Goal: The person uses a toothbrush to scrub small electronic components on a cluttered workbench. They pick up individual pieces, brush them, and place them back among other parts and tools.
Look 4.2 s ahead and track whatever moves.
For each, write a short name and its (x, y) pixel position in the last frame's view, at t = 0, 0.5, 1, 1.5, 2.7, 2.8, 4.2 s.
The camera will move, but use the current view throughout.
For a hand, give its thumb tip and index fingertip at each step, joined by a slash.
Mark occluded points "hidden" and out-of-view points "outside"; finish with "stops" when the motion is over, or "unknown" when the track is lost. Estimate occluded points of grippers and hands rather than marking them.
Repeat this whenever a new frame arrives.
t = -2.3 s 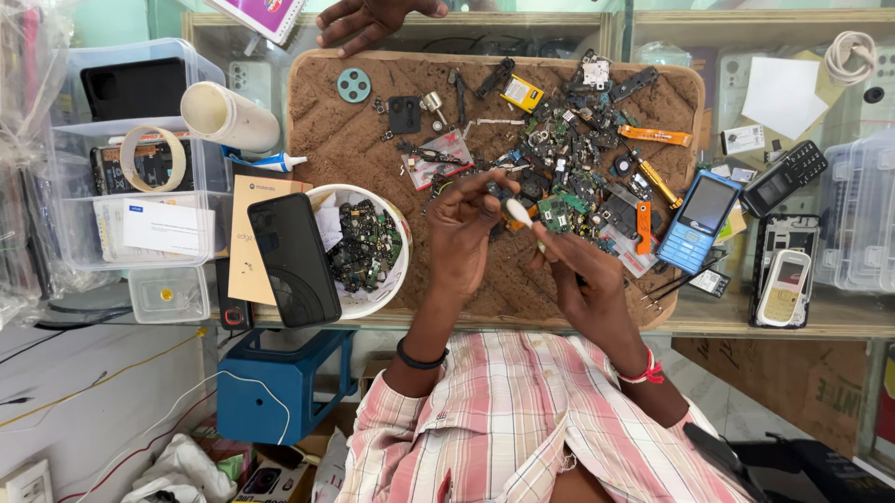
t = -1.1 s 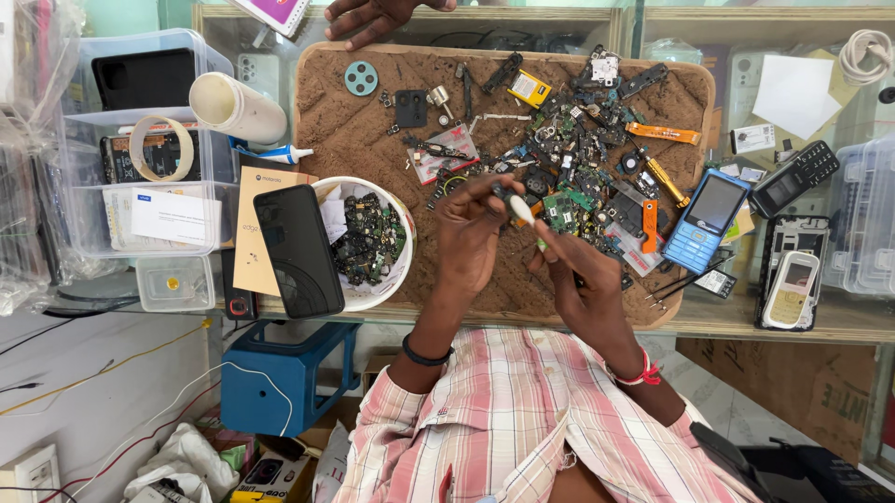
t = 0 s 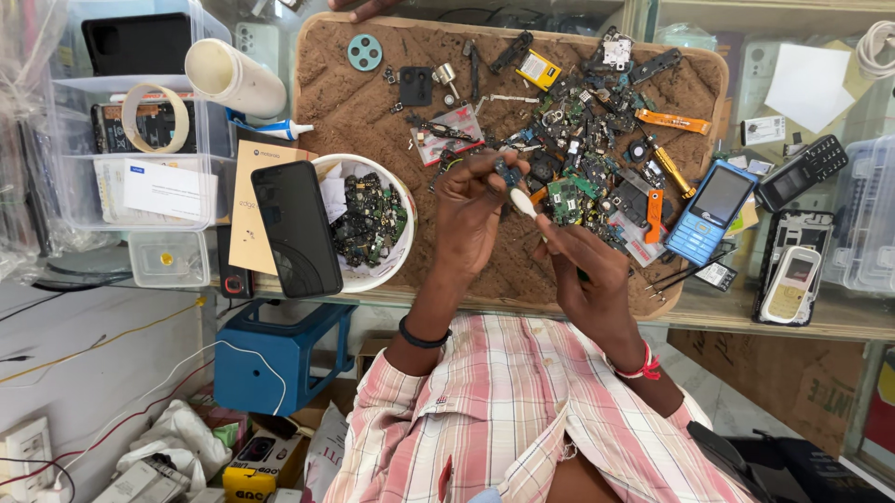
green and white toothbrush: (545, 235) (544, 221) (562, 212) (543, 219) (564, 216) stops
small blue circuit board: (508, 175) (521, 192) (540, 186) (504, 160) (533, 179) (515, 161) (522, 149)
left hand: (511, 186)/(505, 160) (524, 198)/(521, 182) (540, 192)/(537, 151) (508, 179)/(497, 144) (532, 190)/(527, 157) (520, 184)/(514, 144) (524, 169)/(517, 131)
right hand: (555, 244)/(540, 212) (555, 229)/(542, 198) (570, 223)/(565, 189) (552, 232)/(540, 196) (566, 223)/(561, 187) (568, 233)/(555, 196) (568, 233)/(562, 194)

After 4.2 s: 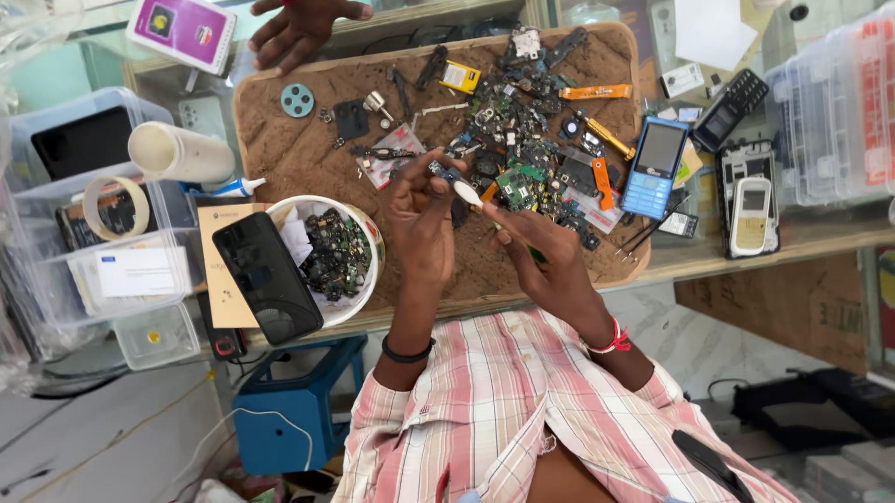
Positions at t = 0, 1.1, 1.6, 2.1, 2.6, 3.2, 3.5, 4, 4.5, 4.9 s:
green and white toothbrush: (501, 225) (479, 232) (481, 222) (484, 207) (486, 222) (563, 165) (566, 165) (586, 153) (531, 132) (490, 134)
small blue circuit board: (445, 172) (422, 181) (434, 183) (449, 177) (382, 194) (302, 248) hidden hidden hidden hidden
left hand: (451, 189)/(436, 158) (427, 195)/(412, 162) (435, 195)/(428, 163) (446, 188)/(449, 152) (379, 204)/(373, 172) (311, 258)/(294, 247) (393, 262)/(385, 269) (496, 249)/(475, 253) (492, 257)/(500, 251) (488, 238)/(497, 232)
right hand: (505, 236)/(487, 204) (483, 244)/(470, 209) (480, 231)/(471, 197) (488, 219)/(475, 183) (487, 233)/(473, 199) (561, 178)/(565, 138) (557, 178)/(570, 135) (560, 162)/(578, 123) (520, 142)/(520, 128) (488, 148)/(483, 126)

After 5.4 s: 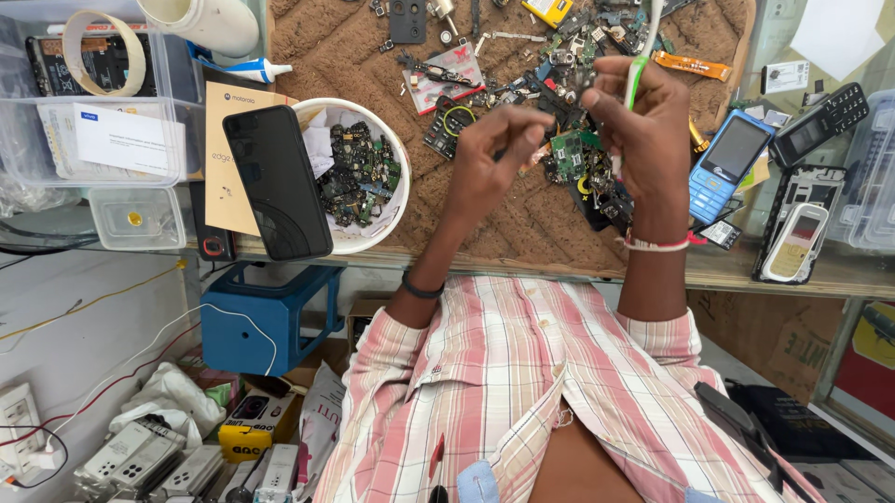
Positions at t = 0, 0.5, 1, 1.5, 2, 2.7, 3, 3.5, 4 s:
green and white toothbrush: (638, 70) (615, 111) (552, 157) (553, 165) (564, 164) stops
small dark circuit board: (587, 87) (552, 131) (513, 105) (515, 96) (533, 112) (508, 99) (518, 107) (534, 122) (541, 123)
left hand: (542, 135)/(551, 124) (544, 143)/(563, 111) (513, 118)/(521, 89) (514, 119)/(517, 84) (528, 120)/(538, 91) (507, 113)/(511, 73) (512, 123)/(519, 87) (532, 135)/(541, 102) (537, 137)/(550, 101)
right hand: (588, 97)/(599, 71) (559, 141)/(574, 106) (551, 164)/(560, 110) (561, 185)/(542, 139) (572, 179)/(564, 133) (573, 187)/(564, 137) (567, 174)/(567, 129) stops

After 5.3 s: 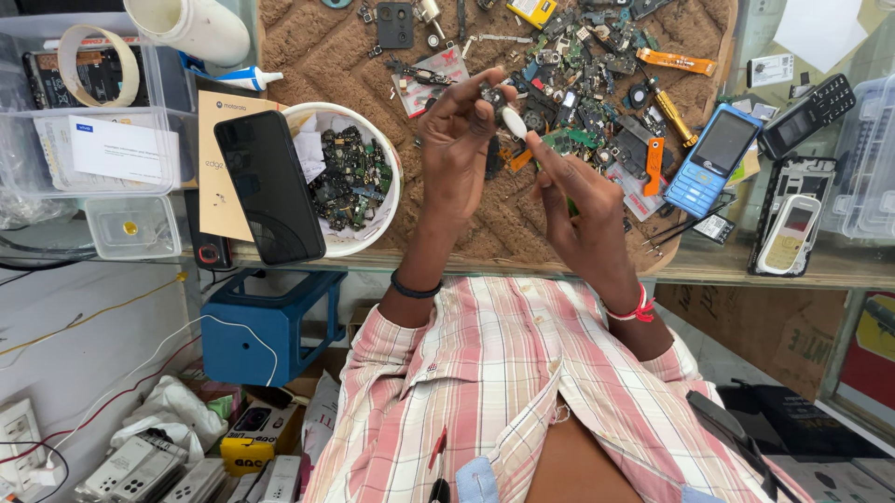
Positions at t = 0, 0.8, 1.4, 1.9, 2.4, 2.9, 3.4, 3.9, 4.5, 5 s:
small dark circuit board: (494, 98) (495, 104) (494, 105) (496, 104) (507, 111) (504, 111) (507, 105) (497, 99) (508, 111) (492, 98)
left hand: (490, 112)/(492, 77) (496, 112)/(500, 79) (493, 118)/(497, 83) (496, 115)/(501, 82) (502, 122)/(507, 89) (501, 118)/(509, 86) (507, 118)/(509, 85) (497, 110)/(502, 79) (508, 118)/(515, 86) (499, 118)/(501, 87)

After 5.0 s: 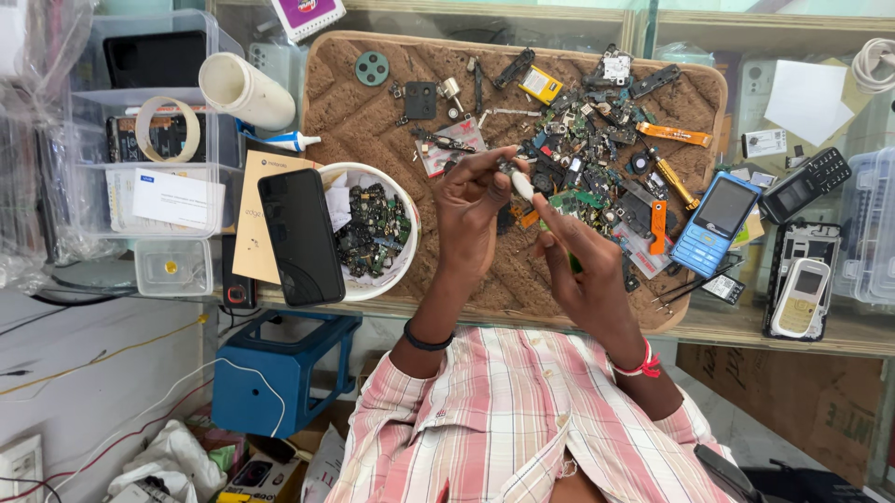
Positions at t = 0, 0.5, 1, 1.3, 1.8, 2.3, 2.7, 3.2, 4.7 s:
green and white toothbrush: (545, 226) (559, 214) (545, 229) (571, 225) (584, 237) (610, 251) (658, 232) (690, 181) (705, 180)
small dark circuit board: (506, 168) (527, 170) (504, 189) (385, 181) hidden hidden hidden hidden hidden
left hand: (512, 185)/(515, 158) (523, 182)/(528, 150) (515, 189)/(519, 163) (395, 191)/(382, 169) (344, 223)/(339, 197) (518, 232)/(541, 215) (552, 201)/(569, 191) (592, 97)/(605, 77) (605, 95)/(636, 69)
right hand: (545, 234)/(539, 192) (559, 227)/(555, 185) (544, 240)/(534, 199) (569, 233)/(558, 193) (583, 247)/(573, 211) (606, 263)/(620, 226) (643, 234)/(654, 208) (671, 186)/(681, 159) (684, 182)/(710, 149)

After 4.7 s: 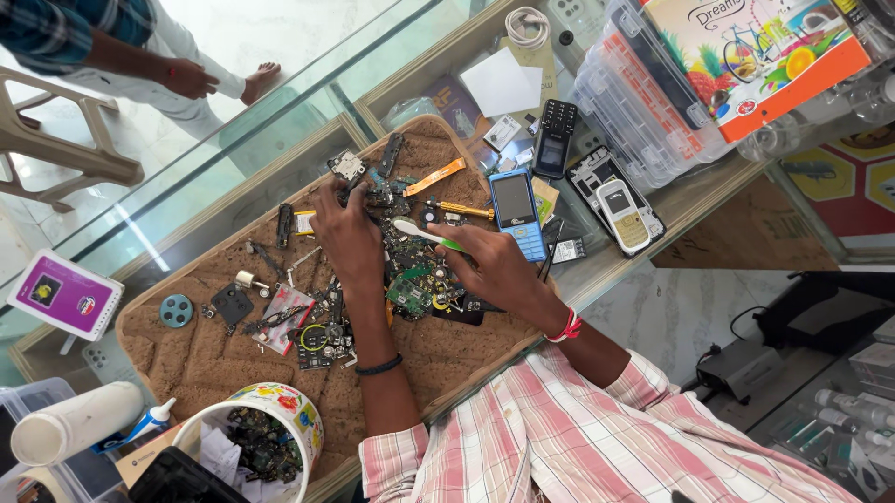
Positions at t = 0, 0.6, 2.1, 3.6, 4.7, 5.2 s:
green and white toothbrush: (447, 243) (446, 243) (444, 268) (466, 280) (721, 265) (761, 284)
tiny electronic component: hidden hidden (370, 260) (380, 280) (438, 355) (418, 386)
left hand: (358, 215)/(361, 185) (340, 200)/(344, 193) (375, 264)/(370, 244) (389, 280)/(391, 278) (454, 355)/(434, 336) (435, 389)/(418, 368)
right hand: (438, 253)/(430, 224) (434, 254)/(424, 228) (435, 264)/(417, 244) (448, 262)/(431, 243) (710, 268)/(705, 222) (750, 280)/(750, 243)

